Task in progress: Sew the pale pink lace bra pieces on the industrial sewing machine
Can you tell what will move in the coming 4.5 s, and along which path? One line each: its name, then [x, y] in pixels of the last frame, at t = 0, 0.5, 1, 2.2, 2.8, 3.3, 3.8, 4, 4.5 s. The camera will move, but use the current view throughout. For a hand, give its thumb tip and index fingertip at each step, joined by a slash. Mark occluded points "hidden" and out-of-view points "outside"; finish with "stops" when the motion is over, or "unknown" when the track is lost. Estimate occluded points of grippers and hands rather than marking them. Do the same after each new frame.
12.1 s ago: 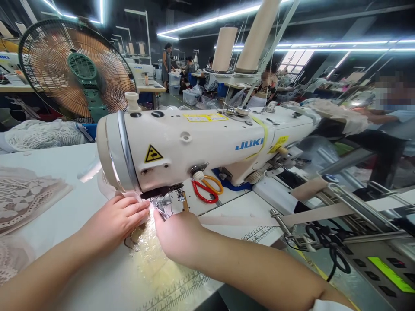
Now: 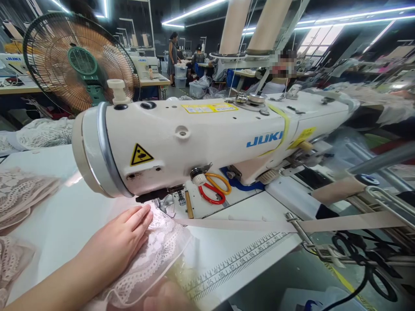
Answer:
pale pink lace bra piece: [152, 257] [152, 254] [144, 249] [117, 278] [120, 279] [116, 277] [113, 264] [113, 262] [114, 261]
left hand: [147, 234]/[152, 214] [146, 229]/[152, 211] [141, 215]/[144, 210] [157, 266]/[160, 232] [149, 247]/[155, 245] [143, 234]/[155, 236] [142, 217]/[151, 219] [141, 212]/[151, 214] unknown

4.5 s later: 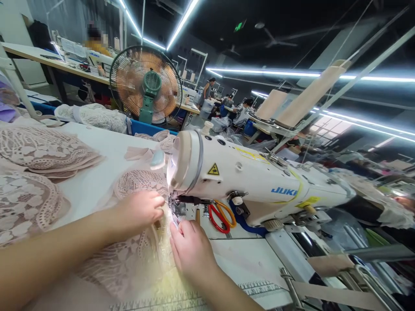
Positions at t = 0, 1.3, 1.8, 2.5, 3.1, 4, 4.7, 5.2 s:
pale pink lace bra piece: [130, 240] [143, 236] [142, 231] [140, 234] [148, 228] [148, 228] [147, 221] [147, 222]
right hand: [175, 236]/[171, 229] [177, 250]/[172, 258] [178, 253]/[168, 245] [175, 251]/[168, 243] [177, 249]/[171, 249] [175, 243]/[170, 230] [174, 235]/[172, 219] [185, 266]/[176, 256]

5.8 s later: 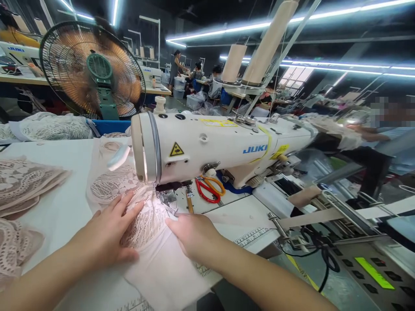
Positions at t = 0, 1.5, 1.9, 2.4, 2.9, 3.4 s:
pale pink lace bra piece: [143, 220] [144, 204] [139, 205] [136, 192] [123, 178] [120, 170]
right hand: [184, 238]/[172, 231] [198, 255]/[186, 253] [195, 271]/[183, 263] [188, 250]/[183, 251] [185, 241]/[173, 234] [182, 233]/[162, 211]

